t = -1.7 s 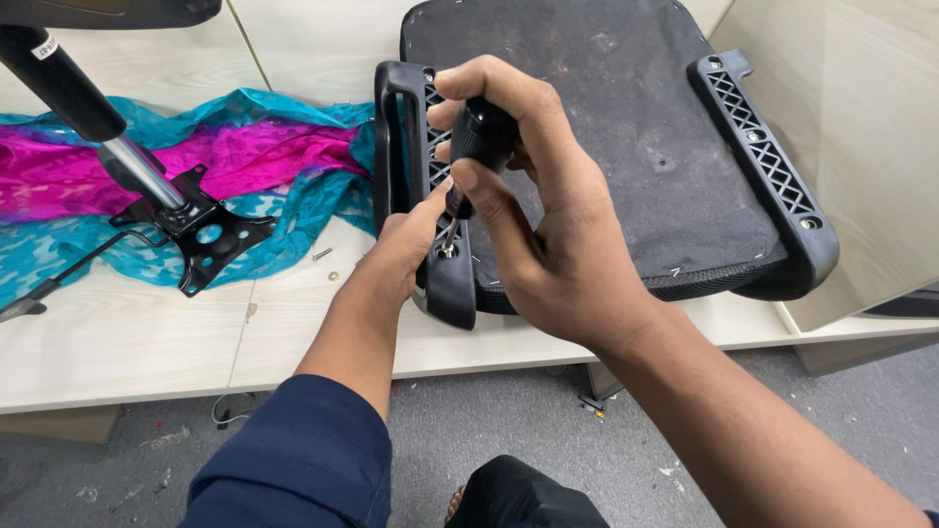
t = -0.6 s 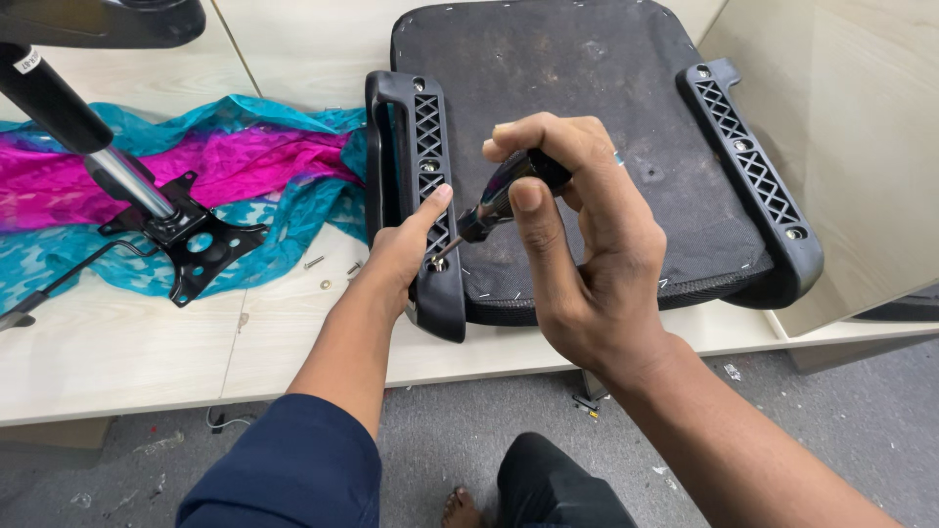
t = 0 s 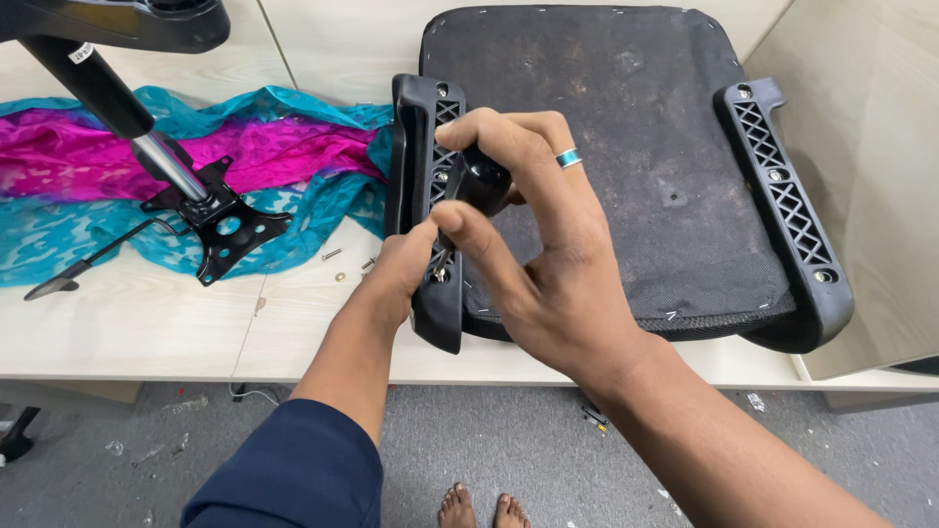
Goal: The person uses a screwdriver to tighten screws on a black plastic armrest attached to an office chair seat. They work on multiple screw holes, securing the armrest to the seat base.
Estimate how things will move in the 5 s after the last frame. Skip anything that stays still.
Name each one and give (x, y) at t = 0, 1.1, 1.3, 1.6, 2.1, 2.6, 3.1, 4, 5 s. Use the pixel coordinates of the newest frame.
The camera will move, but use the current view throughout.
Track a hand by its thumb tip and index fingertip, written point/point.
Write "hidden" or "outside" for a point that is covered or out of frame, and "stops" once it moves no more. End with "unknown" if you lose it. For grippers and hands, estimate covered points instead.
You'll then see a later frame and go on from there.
black-handled screwdriver: (469, 191) (583, 201) (574, 209) (571, 209) (570, 213) (570, 218) (568, 219) (560, 218) (552, 226)
left hand: (448, 204)/(453, 241) (431, 276)/(434, 251) (435, 277)/(437, 249) (437, 269)/(439, 250) (438, 277)/(443, 247) (448, 276)/(425, 255) (444, 273)/(443, 257) (444, 268)/(441, 253) (453, 280)/(438, 255)
right hand: (441, 208)/(447, 126) (635, 163)/(642, 151) (614, 168)/(629, 178) (609, 166)/(623, 176) (607, 169)/(626, 176) (609, 171)/(627, 178) (607, 174)/(625, 179) (601, 174)/(616, 181) (590, 176)/(611, 182)

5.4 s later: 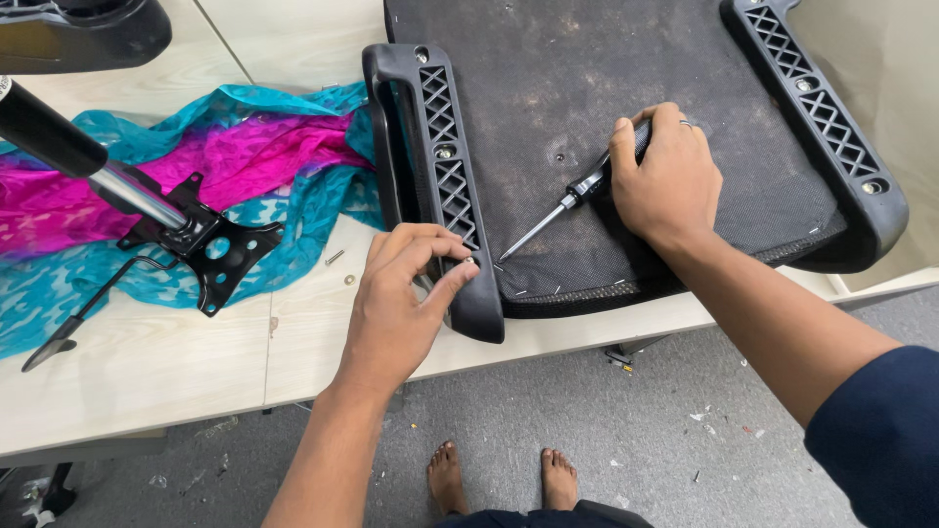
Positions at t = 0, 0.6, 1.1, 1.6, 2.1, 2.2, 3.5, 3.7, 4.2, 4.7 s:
silver screw: (468, 260) (470, 257) (469, 259) (469, 257) (468, 260) (466, 260) (425, 256) (388, 263) (380, 275) (380, 277)
left hand: (474, 276)/(467, 258) (471, 273)/(464, 257) (476, 272)/(465, 260) (483, 262)/(456, 264) (465, 278)/(467, 254) (466, 275)/(465, 255) (422, 243)/(413, 245) (388, 247)/(387, 247) (375, 274)/(375, 272) (356, 277)/(350, 286)

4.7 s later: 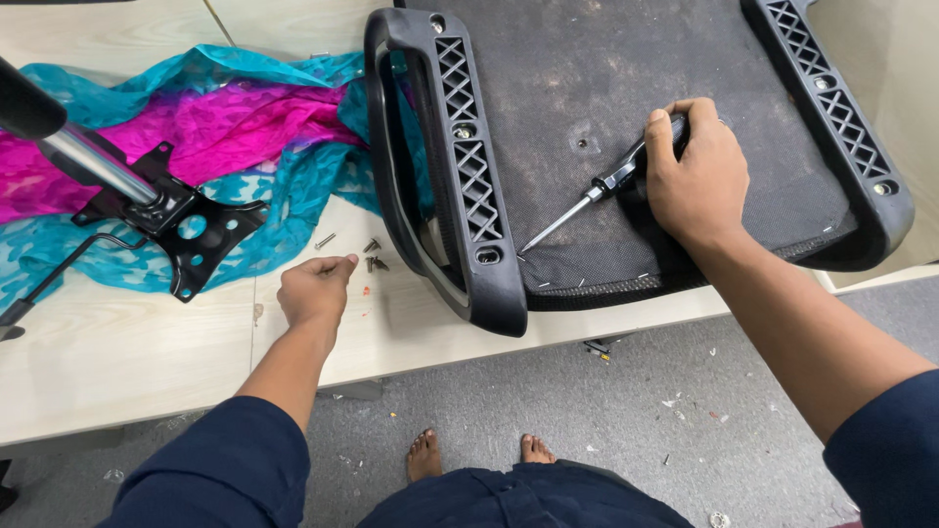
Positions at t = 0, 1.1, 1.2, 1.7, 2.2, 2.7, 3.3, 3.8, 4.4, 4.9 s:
black-handled screwdriver: (607, 183) (663, 136) (662, 130) (612, 58) (561, 45) outside outside outside (517, 20) (506, 4)
left hand: (353, 264)/(346, 273) (478, 163)/(448, 187) (486, 163)/(460, 194) (500, 152)/(488, 192) (484, 151)/(481, 189) (484, 152)/(489, 185) (489, 152)/(475, 193) (486, 152)/(466, 197) (481, 150)/(488, 186) (494, 144)/(471, 196)
right hand: (655, 114)/(672, 119) (747, 54)/(752, 39) (747, 44)/(758, 21) outside (525, 90)/outside outside outside outside outside outside

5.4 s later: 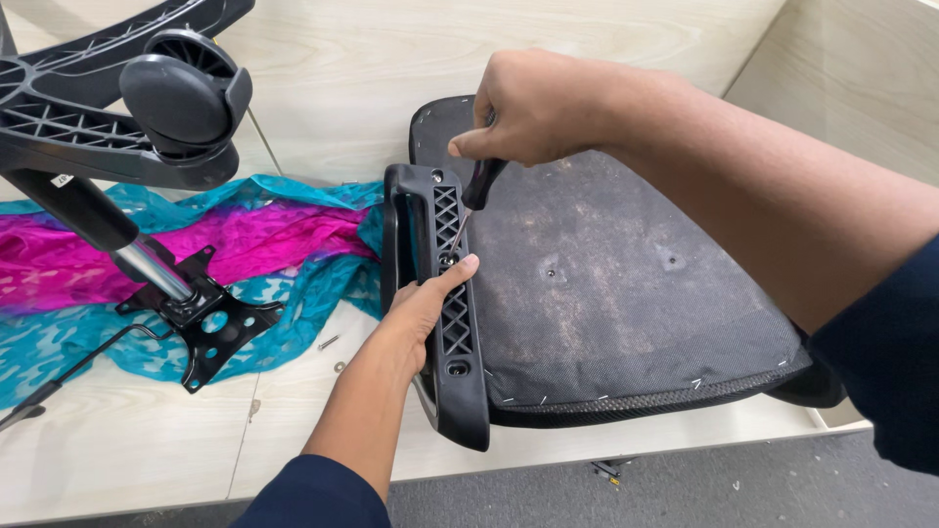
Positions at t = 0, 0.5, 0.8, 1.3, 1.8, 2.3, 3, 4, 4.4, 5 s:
black-handled screwdriver: (478, 182) (484, 192) (463, 170) (460, 158) (465, 175) (455, 179) (463, 185) (463, 203) (472, 196) (468, 204)
right hand: (464, 147)/(511, 147) (481, 181)/(482, 161) (421, 147)/(440, 106) (423, 157)/(443, 95) (434, 141)/(447, 106) (410, 125)/(454, 125) (437, 113)/(481, 123) (426, 123)/(454, 110) (446, 137)/(462, 114) (450, 130)/(461, 126)

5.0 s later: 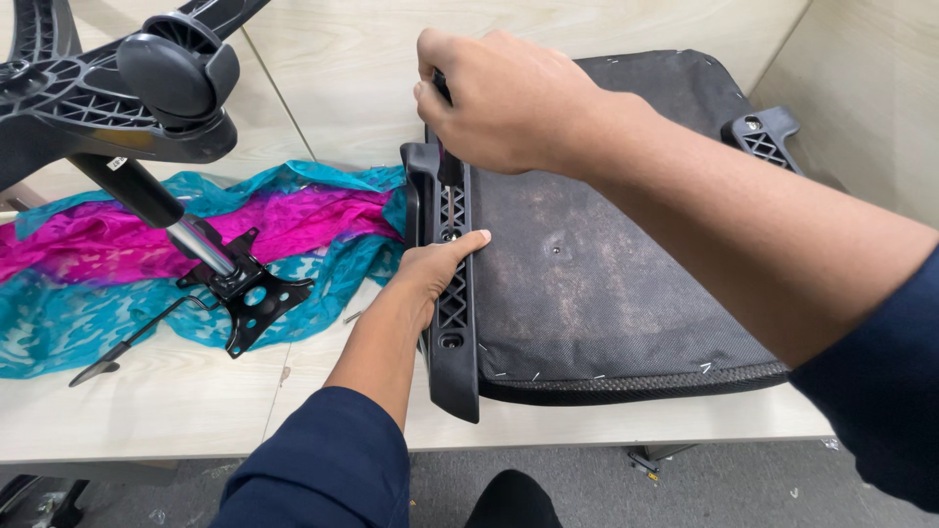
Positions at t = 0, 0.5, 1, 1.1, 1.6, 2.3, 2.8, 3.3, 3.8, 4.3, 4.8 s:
black-handled screwdriver: (449, 161) (446, 176) (433, 168) (431, 175) (441, 164) (465, 165) (452, 181) (459, 180) (472, 176) (453, 178) (445, 178)
right hand: (423, 84)/(440, 82) (410, 106)/(420, 99) (390, 111)/(394, 78) (389, 109)/(411, 95) (416, 91)/(440, 93) (450, 113)/(466, 106) (433, 128)/(452, 113) (441, 132)/(455, 105) (461, 138)/(478, 122) (428, 136)/(447, 88) (429, 136)/(441, 93)

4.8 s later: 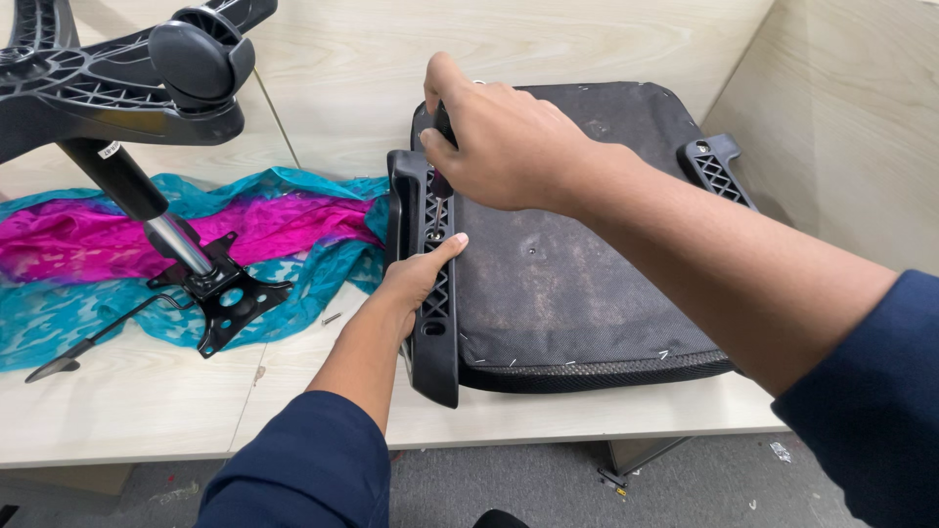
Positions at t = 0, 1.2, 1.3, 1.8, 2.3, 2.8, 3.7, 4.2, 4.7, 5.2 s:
black-handled screwdriver: (442, 173) (447, 168) (443, 167) (456, 162) (456, 166) (451, 163) (462, 169) (451, 173) (450, 172) (444, 170)
right hand: (430, 134)/(442, 99) (428, 108)/(445, 102) (429, 114)/(435, 90) (452, 112)/(461, 97) (454, 119)/(466, 108) (434, 111)/(467, 115) (453, 114)/(491, 120) (432, 120)/(458, 123) (429, 113)/(455, 117) (423, 105)/(438, 105)

